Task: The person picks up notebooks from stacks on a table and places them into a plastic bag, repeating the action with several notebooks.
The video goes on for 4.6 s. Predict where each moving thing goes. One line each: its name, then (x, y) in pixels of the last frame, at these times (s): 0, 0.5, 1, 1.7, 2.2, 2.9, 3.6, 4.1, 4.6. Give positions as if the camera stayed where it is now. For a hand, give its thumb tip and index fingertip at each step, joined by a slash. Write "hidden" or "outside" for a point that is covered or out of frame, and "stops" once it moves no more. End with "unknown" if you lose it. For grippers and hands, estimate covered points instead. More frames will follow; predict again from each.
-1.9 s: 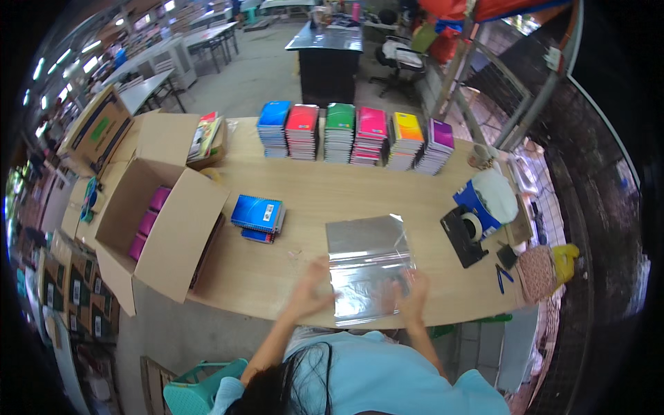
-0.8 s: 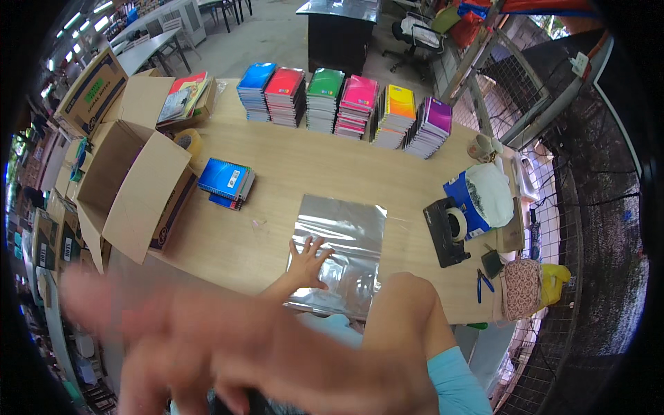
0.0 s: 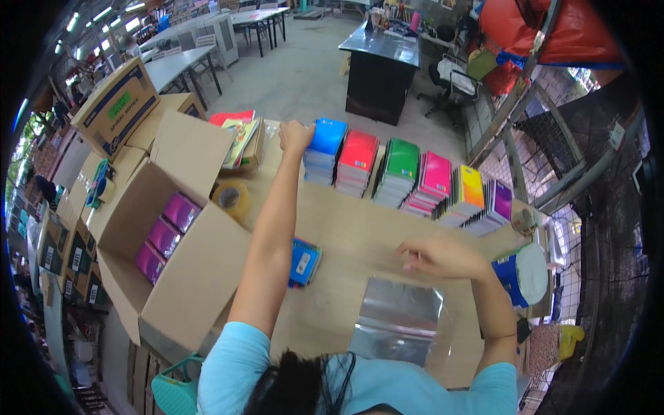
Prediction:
bundle of spiral notebooks: (327, 136) (327, 111) (356, 183) (396, 225) (400, 225) (411, 236) (422, 242) (419, 245) (417, 246)
left hand: (315, 126)/(300, 123) (323, 112)/(314, 111) (347, 180)/(349, 170) (390, 227)/(397, 220) (374, 214)/(395, 212) (407, 237)/(410, 236) (418, 235)/(419, 230) (415, 248)/(420, 243) (416, 251)/(416, 239)
right hand: (409, 267)/(404, 252) (417, 148)/(421, 148) (405, 142)/(417, 133) (442, 168)/(455, 166) (416, 214)/(424, 207) (461, 190)/(470, 181) (439, 255)/(443, 233) (514, 190)/(517, 193) (490, 194)/(498, 192)

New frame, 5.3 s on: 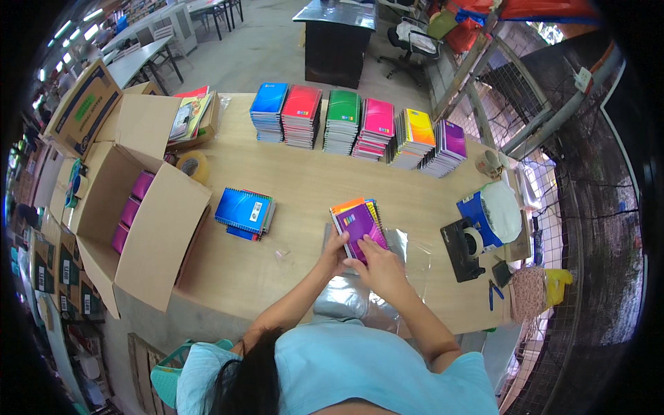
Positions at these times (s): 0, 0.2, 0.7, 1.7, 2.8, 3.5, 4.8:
bundle of spiral notebooks: (359, 228) (354, 239) (368, 257) (354, 179) (304, 186) stops
bundle of spiral notebooks: hidden hidden hidden hidden (273, 82) (266, 91) (330, 130)
left hand: (346, 231)/(354, 218) (349, 246)/(352, 230) (351, 245)/(362, 219) (356, 200)/(345, 171) (298, 119)/(262, 103) (264, 100)/(283, 88) (318, 128)/(318, 120)
right hand: (347, 262)/(362, 237) (376, 254)/(379, 242) (380, 238)/(370, 229) (348, 189)/(364, 171) (304, 175)/(320, 175) (314, 126)/(323, 125) (388, 113)/(396, 110)

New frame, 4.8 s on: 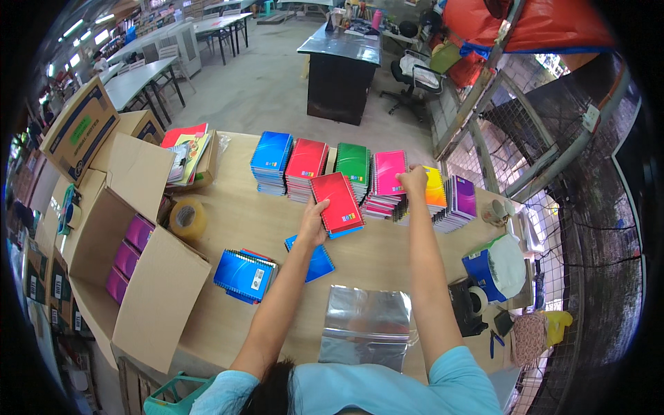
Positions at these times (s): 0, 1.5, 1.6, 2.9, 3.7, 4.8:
bundle of spiral notebooks: (337, 203) (370, 245) (371, 255) (377, 280) (373, 280) (397, 258)
left hand: (323, 200)/(323, 188) (351, 229)/(369, 229) (351, 237)/(370, 237) (374, 273)/(381, 274) (357, 283)/(369, 275) (396, 271)/(383, 234)
right hand: (397, 175)/(405, 170) (403, 240)/(386, 236) (405, 245)/(388, 242) (435, 207)/(439, 204) (373, 311)/(378, 294) (390, 268)/(408, 245)

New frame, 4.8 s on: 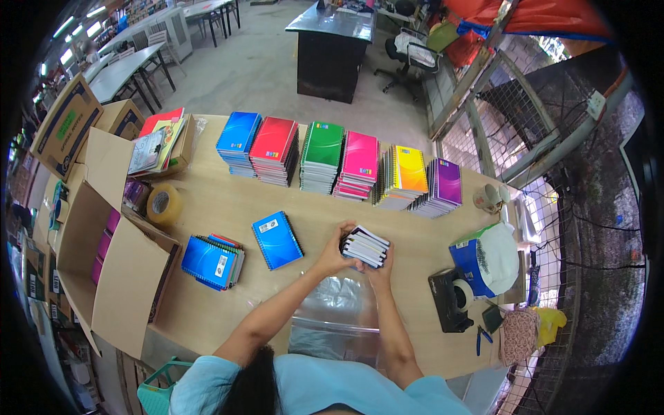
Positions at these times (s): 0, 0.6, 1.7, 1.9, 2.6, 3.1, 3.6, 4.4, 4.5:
bundle of spiral notebooks: (365, 247) (363, 244) (209, 325) (202, 293) (205, 261) (197, 255) stops
bundle of spiral notebooks: (239, 132) (239, 132) (239, 132) (239, 132) (239, 132) (232, 135) (229, 104) (264, 173) (274, 176)
left hand: (363, 261)/(351, 219) (361, 261)/(353, 230) (195, 314)/(196, 309) (181, 282)/(188, 277) (197, 234)/(177, 225) (223, 131)/(215, 127) (220, 115)/(211, 105) (254, 175)/(259, 161) (252, 180)/(254, 166)
right hand: (356, 258)/(381, 232) (359, 257)/(377, 240) (284, 338)/(285, 310) (286, 335)/(283, 309) (298, 331)/(299, 309) (277, 222)/(282, 215) (276, 134)/(297, 122) (317, 137)/(330, 133) (307, 138)/(323, 131)

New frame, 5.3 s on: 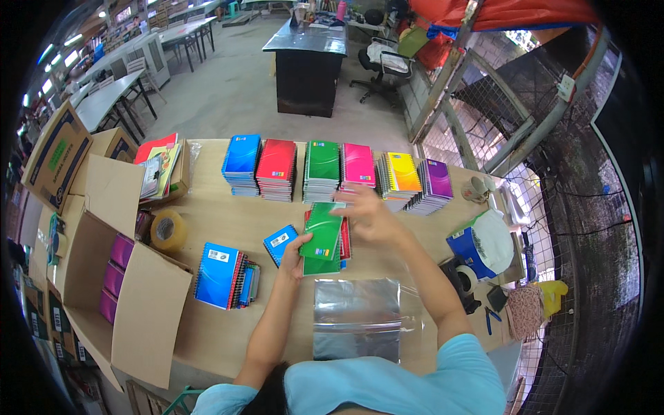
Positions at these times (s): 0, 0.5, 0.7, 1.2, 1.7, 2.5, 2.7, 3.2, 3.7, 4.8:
bundle of spiral notebooks: (325, 238) (344, 236) (337, 236) (348, 239) (341, 243) (362, 245) (366, 266) (372, 263) (373, 265) (351, 267)
left hand: (307, 233)/(323, 229) (335, 239)/(343, 229) (328, 230)/(338, 225) (337, 229)/(350, 229) (326, 227)/(343, 228) (349, 237)/(360, 237) (354, 247)/(371, 252) (362, 261)/(371, 258) (363, 263)/(370, 260) (347, 265)/(352, 257)
right hand: (360, 217)/(343, 207) (364, 176)/(372, 162) (364, 182)/(362, 163) (374, 188)/(366, 170) (376, 207)/(366, 195) (411, 225)/(406, 217) (412, 246)/(413, 247) (458, 182)/(463, 182) (442, 182)/(446, 182) (460, 187)/(455, 184)

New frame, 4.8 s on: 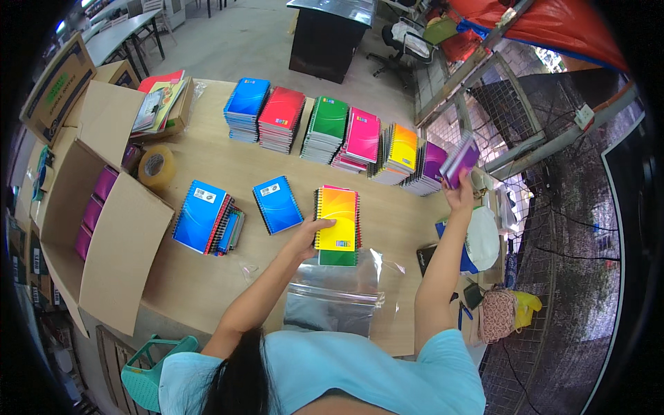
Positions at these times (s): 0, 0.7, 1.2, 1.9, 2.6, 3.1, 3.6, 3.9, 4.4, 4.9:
bundle of spiral notebooks: (337, 223) (348, 249) (379, 218) (367, 207) (365, 204) (335, 264) (196, 301) (204, 289) stops
left hand: (333, 222)/(338, 215) (345, 273)/(340, 243) (371, 240)/(366, 197) (373, 216)/(364, 182) (367, 215)/(357, 183) (336, 275)/(312, 243) (200, 297)/(184, 283) (258, 315)/(246, 296) (248, 103)/(270, 95) (243, 101)/(267, 92)
right hand: (458, 167)/(453, 164) (376, 258)/(378, 247) (377, 243)/(392, 209) (373, 210)/(387, 192) (369, 206)/(377, 197) (338, 273)/(347, 254) (319, 297)/(319, 275) (333, 287)/(336, 268) (340, 260)/(339, 241) (338, 237)/(339, 220)

